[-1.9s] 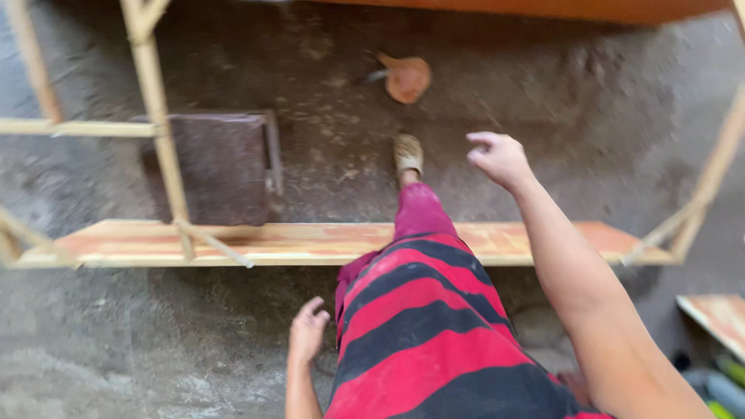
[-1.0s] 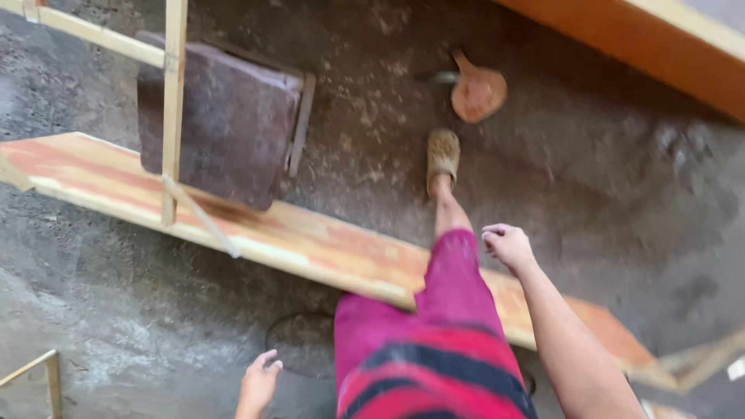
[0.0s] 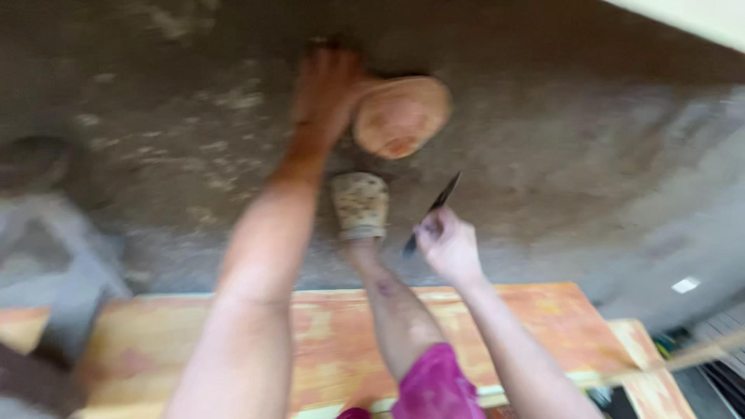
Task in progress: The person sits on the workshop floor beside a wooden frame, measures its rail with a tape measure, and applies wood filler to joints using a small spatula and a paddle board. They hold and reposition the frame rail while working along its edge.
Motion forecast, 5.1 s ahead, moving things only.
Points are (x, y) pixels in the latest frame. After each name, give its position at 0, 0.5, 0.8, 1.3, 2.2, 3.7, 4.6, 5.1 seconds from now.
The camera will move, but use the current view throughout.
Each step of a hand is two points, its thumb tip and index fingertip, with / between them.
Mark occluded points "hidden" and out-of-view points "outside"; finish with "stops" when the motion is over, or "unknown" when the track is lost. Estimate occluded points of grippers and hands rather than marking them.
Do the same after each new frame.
wooden paddle board with pink filler: (399, 115) (323, 182) (218, 310) outside outside outside outside outside
small dark-handled spatula knife: (433, 213) (463, 337) (467, 390) outside outside outside outside outside
left hand: (375, 66)/(373, 34) (308, 235)/(295, 224) (207, 393)/(189, 393) outside outside outside outside outside
right hand: (417, 225)/(425, 221) (463, 357)/(468, 350) outside outside outside outside outside outside

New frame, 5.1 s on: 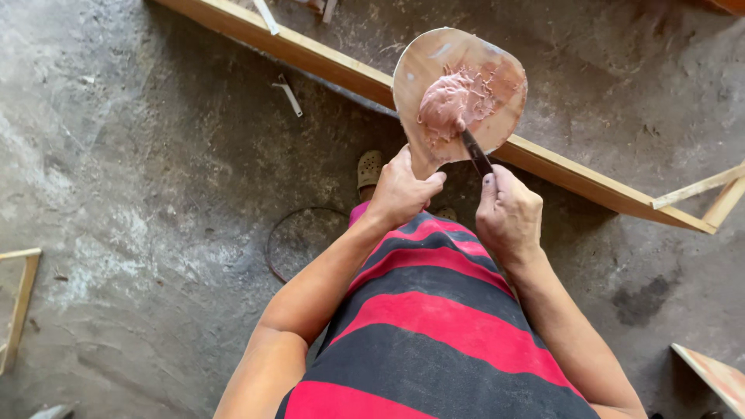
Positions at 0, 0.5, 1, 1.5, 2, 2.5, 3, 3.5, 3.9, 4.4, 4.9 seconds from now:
wooden paddle board with pink filler: (458, 98) (450, 103) (461, 108) (458, 101) (470, 104) (469, 103) (474, 97) (450, 89) (448, 103) (443, 101) (442, 85)
small dark-handled spatula knife: (477, 155) (470, 165) (494, 140) (481, 154) (501, 150) (487, 155) (495, 141) (495, 149) (495, 154) (484, 147) (484, 143)
left hand: (443, 173)/(434, 156) (440, 175)/(433, 158) (441, 179)/(434, 165) (441, 174)/(434, 162) (446, 177)/(437, 164) (448, 174)/(438, 160) (448, 175)/(440, 155) (435, 167)/(423, 147) (432, 173)/(422, 153) (428, 171)/(416, 153) (428, 161)/(410, 147)
right hand: (493, 174)/(492, 166) (488, 177)/(489, 175) (503, 162)/(503, 161) (501, 166)/(502, 164) (512, 170)/(514, 168) (501, 172)/(502, 165) (507, 167)/(505, 163) (498, 172)/(514, 172) (495, 174)/(510, 173) (503, 168)/(495, 155) (500, 162)/(496, 153)

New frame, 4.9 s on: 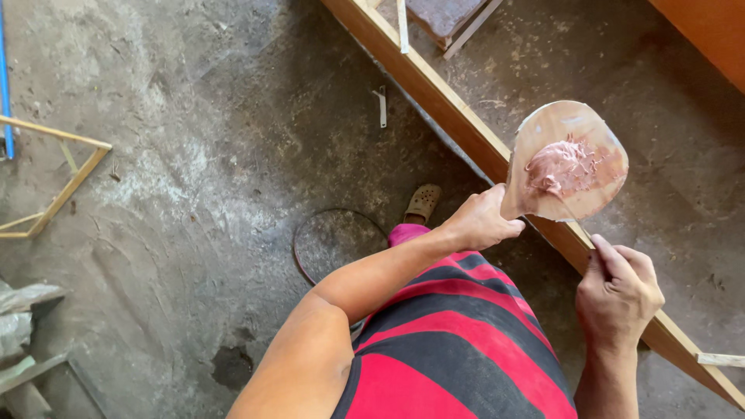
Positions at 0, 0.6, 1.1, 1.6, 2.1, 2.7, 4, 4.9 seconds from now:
wooden paddle board with pink filler: (566, 163) (572, 159) (585, 168) (570, 178) (570, 182) stops
small dark-handled spatula knife: (583, 230) (591, 217) (575, 228) (584, 247) (566, 243) stops
left hand: (522, 224)/(506, 203) (528, 224)/(525, 196) (534, 232)/(533, 203) (526, 237)/(520, 210) (522, 237)/(509, 217) stops
right hand: (592, 254)/(592, 244) (602, 247)/(605, 234) (594, 263)/(601, 244) (585, 266)/(592, 254) (573, 263)/(578, 256) (572, 264)/(576, 259) (575, 265)/(581, 256) (575, 263)/(585, 256)

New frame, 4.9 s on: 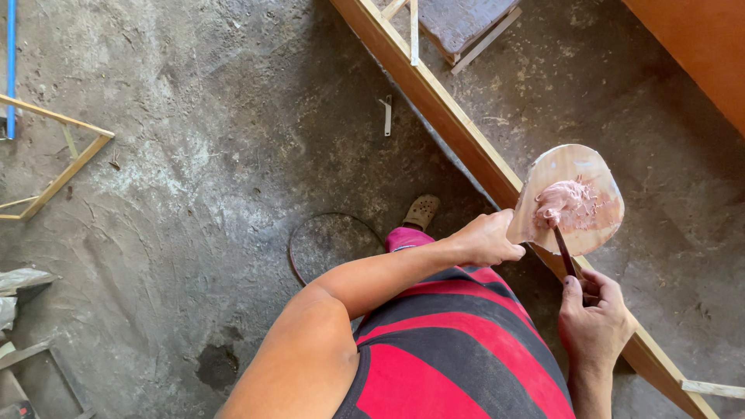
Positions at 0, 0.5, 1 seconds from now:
wooden paddle board with pink filler: (569, 201) (519, 205) (461, 221)
small dark-handled spatula knife: (565, 254) (517, 249) (465, 249)
left hand: (522, 250)/(514, 233) (492, 243)/(485, 236) (447, 245)/(444, 244)
right hand: (572, 278)/(582, 272) (523, 269)/(521, 265) (471, 261)/(468, 260)

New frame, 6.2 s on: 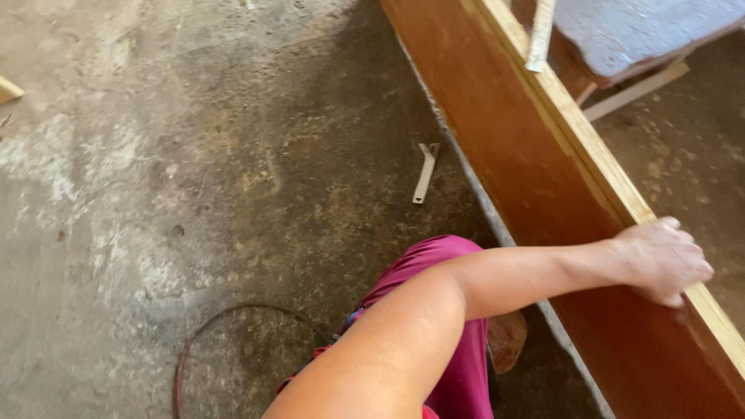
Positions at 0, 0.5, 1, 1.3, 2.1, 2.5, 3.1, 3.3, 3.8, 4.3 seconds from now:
left hand: (678, 304)/(686, 285) (675, 315)/(670, 278) (676, 318)/(664, 274) (676, 320)/(665, 274) (674, 317)/(667, 274) (674, 313)/(667, 275) (674, 312)/(667, 276) (672, 309)/(666, 274) (674, 314)/(664, 276) (670, 308)/(665, 274)

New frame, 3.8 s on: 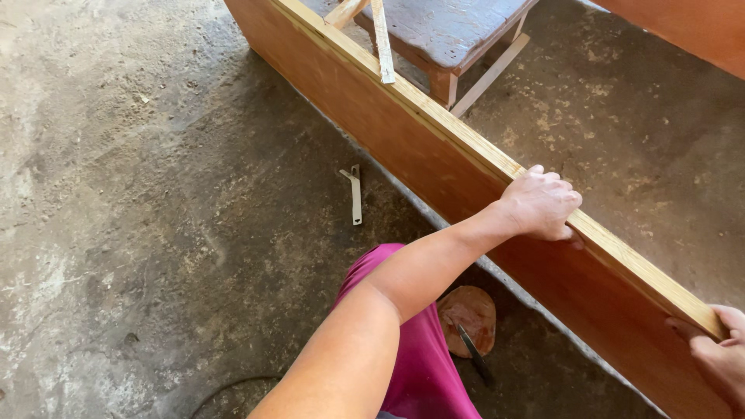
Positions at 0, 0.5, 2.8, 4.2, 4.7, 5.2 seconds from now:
left hand: (577, 243)/(559, 213) (573, 239)/(560, 212) (566, 235)/(564, 213) (552, 228)/(538, 207) unknown
right hand: (670, 320)/(674, 316) (674, 320)/(685, 316) (672, 312)/(678, 294) (691, 329)/(716, 325) outside (474, 378)/(480, 371)

